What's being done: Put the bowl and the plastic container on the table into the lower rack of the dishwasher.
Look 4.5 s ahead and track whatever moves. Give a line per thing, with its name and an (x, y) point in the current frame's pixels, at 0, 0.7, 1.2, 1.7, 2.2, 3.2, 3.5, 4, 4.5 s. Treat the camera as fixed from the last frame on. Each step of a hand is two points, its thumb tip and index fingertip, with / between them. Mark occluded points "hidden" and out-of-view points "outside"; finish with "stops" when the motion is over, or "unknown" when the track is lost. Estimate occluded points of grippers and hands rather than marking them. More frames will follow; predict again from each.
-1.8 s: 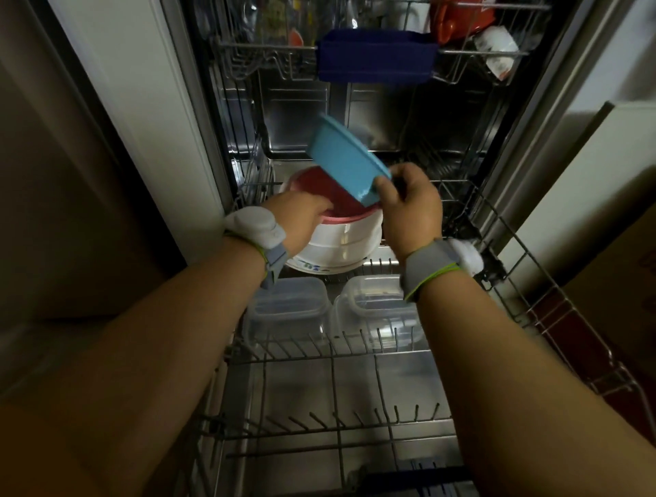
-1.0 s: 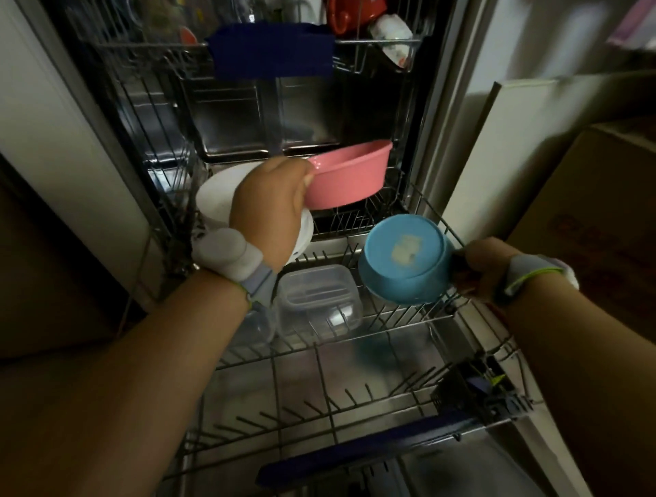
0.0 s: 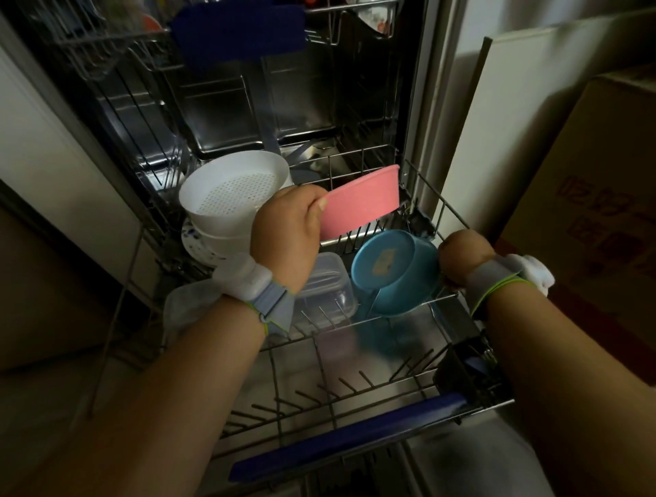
blue plastic bowl: (396, 272) (407, 272) (428, 260) (401, 214) (396, 235) (422, 243) (415, 249) (418, 244) (418, 260)
pink plastic bowl: (359, 202) (484, 166) (499, 188) (469, 195) (415, 239) (426, 249) (429, 255) (410, 220) (410, 220)
left hand: (317, 194)/(325, 194) (419, 183)/(389, 159) (438, 292)/(424, 226) (408, 218)/(372, 169) (404, 231)/(363, 190) (432, 268)/(387, 194) (420, 276)/(382, 193) (412, 271)/(373, 198) (415, 290)/(373, 210)
right hand: (446, 256)/(442, 260) (484, 196)/(522, 179) (516, 169)/(526, 192) (493, 173)/(514, 180) (406, 212)/(421, 224) (435, 239)/(435, 242) (445, 231)/(442, 232) (418, 206)/(427, 206) (428, 215)/(429, 223)

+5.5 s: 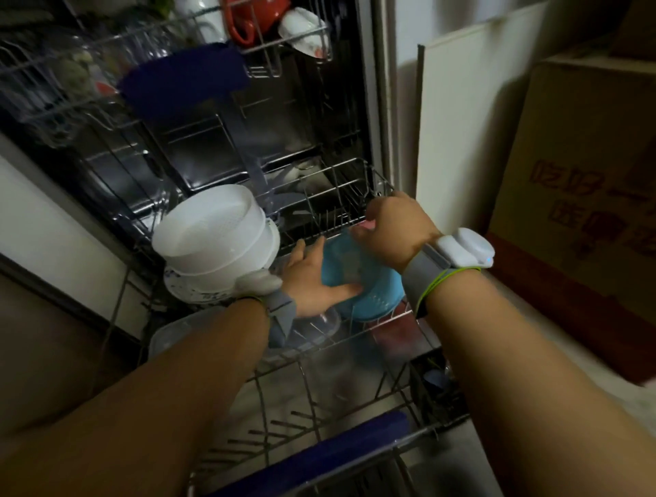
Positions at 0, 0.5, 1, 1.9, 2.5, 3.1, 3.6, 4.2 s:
blue plastic bowl: (361, 277) (299, 307) stops
white perforated steamer basket: (209, 227) (209, 227) (209, 227) (191, 238) (198, 237) (149, 227) (166, 229) (155, 244)
white perforated steamer basket: (223, 268) (223, 268) (223, 268) (219, 280) (230, 280) (232, 254) (243, 229) (226, 262)
white plate with blue floral rim: (210, 291) (210, 291) (210, 291) (219, 291) (243, 280) (232, 268) (235, 261) (230, 249)
green-patterned plate with white underside: hidden hidden hidden hidden hidden (237, 215) (198, 185) (259, 236)
left hand: (361, 283)/(321, 231) (226, 287)/(220, 311) (174, 276)/(179, 286) (136, 246)/(185, 258) (164, 264)/(174, 268) (170, 296)/(189, 279) (170, 284)/(179, 275) (169, 297)/(162, 294)
right hand: (351, 226)/(366, 221) (217, 252)/(241, 219) (211, 267)/(233, 239) (182, 254)/(217, 255) (261, 259)/(259, 261) (244, 245)/(248, 232) (215, 217)/(234, 204) (260, 219)/(257, 215)

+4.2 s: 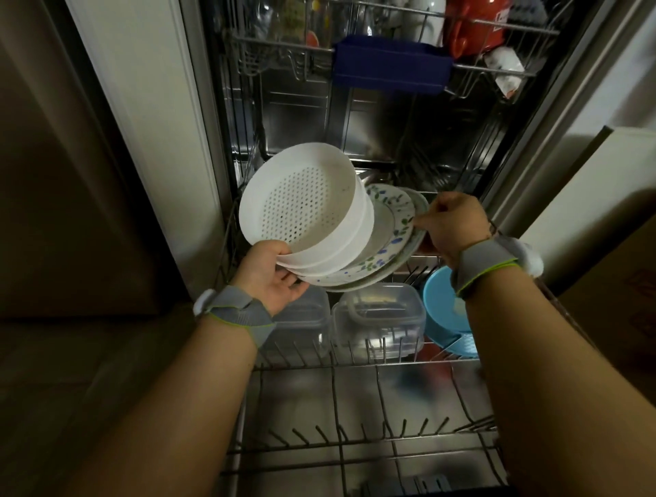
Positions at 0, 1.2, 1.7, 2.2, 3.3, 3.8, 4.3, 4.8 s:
white perforated steamer basket: (301, 203) hidden (178, 142) (89, 105) (54, 104) (79, 106) (2, 28) (123, 8)
white perforated steamer basket: (348, 246) hidden (275, 172) (218, 125) (192, 130) hidden hidden hidden
white plate with blue floral rim: (371, 238) hidden (257, 214) (196, 190) (168, 193) hidden hidden hidden
green-patterned plate with white underside: (408, 238) (298, 191) (288, 219) (241, 218) (230, 225) (214, 223) (220, 228) (221, 227)
right hand: (413, 222)/(423, 219) (311, 122)/(303, 121) (304, 148)/(301, 140) (255, 145)/(255, 136) (203, 194)/(208, 156) (196, 248)/(217, 206) (201, 246)/(240, 213) (256, 150)/(237, 167)

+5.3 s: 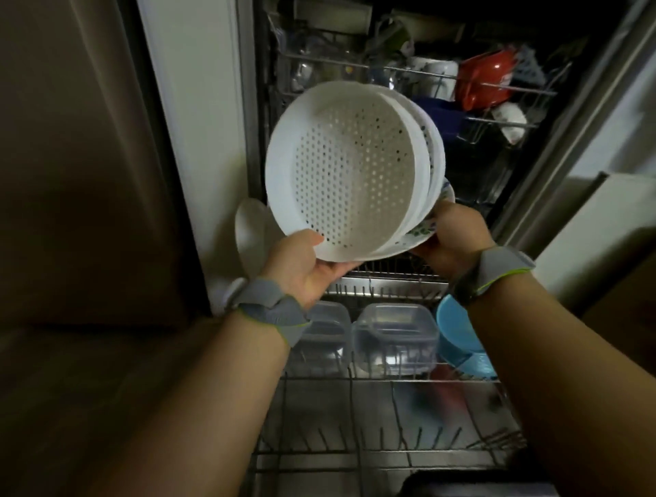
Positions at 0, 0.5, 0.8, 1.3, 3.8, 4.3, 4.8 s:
white perforated steamer basket: (346, 171) (390, 248) (368, 273) (388, 268) (237, 70) (247, 79) (247, 84)
white perforated steamer basket: (430, 164) (315, 237) (315, 237) (315, 237) hidden hidden hidden
white plate with blue floral rim: (425, 225) (444, 270) (442, 214) (455, 214) hidden (279, 262) (266, 255)
left hand: (327, 242)/(324, 214) (352, 299)/(357, 271) (335, 289)/(335, 280) (340, 255)/(335, 269) (197, 145)/(208, 137) (199, 149)/(213, 142) (192, 142)/(201, 138)
right hand: (416, 209)/(407, 200) (445, 234)/(441, 231) (471, 184)/(470, 187) (486, 191)/(477, 191) unknown

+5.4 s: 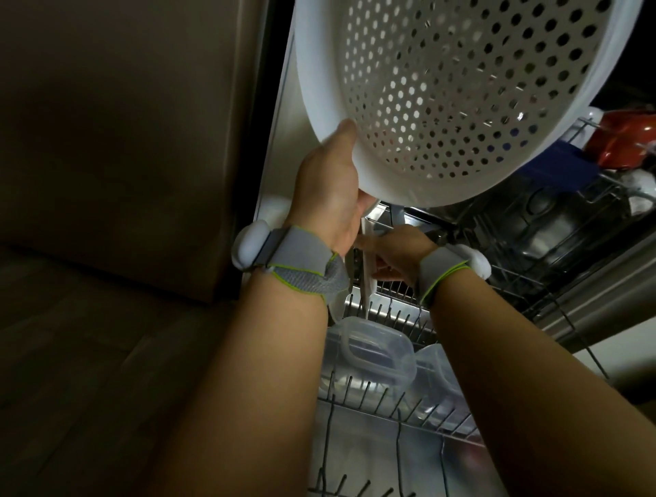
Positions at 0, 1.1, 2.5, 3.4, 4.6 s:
white perforated steamer basket: (461, 77) (486, 75) (493, 108) (393, 142) (464, 167)
white perforated steamer basket: hidden hidden hidden (457, 248) (415, 278)
white plate with blue floral rim: (367, 268) (359, 271) (342, 242) stops
left hand: (356, 128)/(375, 127) (370, 122)/(390, 127) (397, 168)/(418, 167) (400, 219)/(433, 226) (390, 212)/(402, 215)
right hand: (349, 239)/(364, 245) (347, 262)/(366, 276) (532, 197)/(453, 213) (427, 261)/(436, 239) (413, 301)/(405, 295)

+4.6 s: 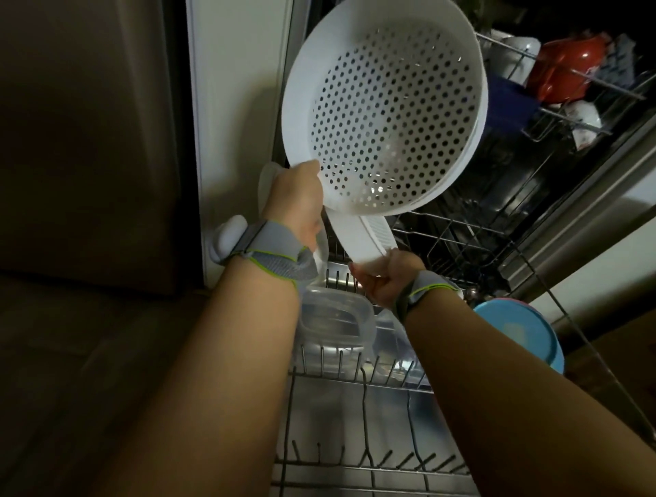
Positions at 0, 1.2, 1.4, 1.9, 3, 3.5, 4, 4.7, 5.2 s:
white perforated steamer basket: (385, 107) (393, 123) (390, 125) (418, 191) (480, 246) (459, 275) (462, 276) (477, 274) (473, 272)
white perforated steamer basket: (361, 238) (375, 254) (373, 261) (394, 282) (377, 250) (375, 252) (376, 252) (388, 252) (374, 254)
left hand: (318, 168)/(329, 169) (325, 174)/(329, 175) (325, 177)/(337, 182) (374, 220)/(378, 223) (401, 276)/(391, 243) (395, 283)/(392, 248) (403, 287)/(397, 245) (411, 273)/(405, 241) (405, 285)/(401, 255)
right hand: (367, 263)/(361, 259) (394, 253)/(397, 265) (392, 266)/(395, 283) (511, 160)/(451, 181) (485, 276)/(491, 242) (460, 296)/(464, 268) (485, 297)/(504, 271) (500, 288)/(505, 279) (500, 290)/(501, 282)

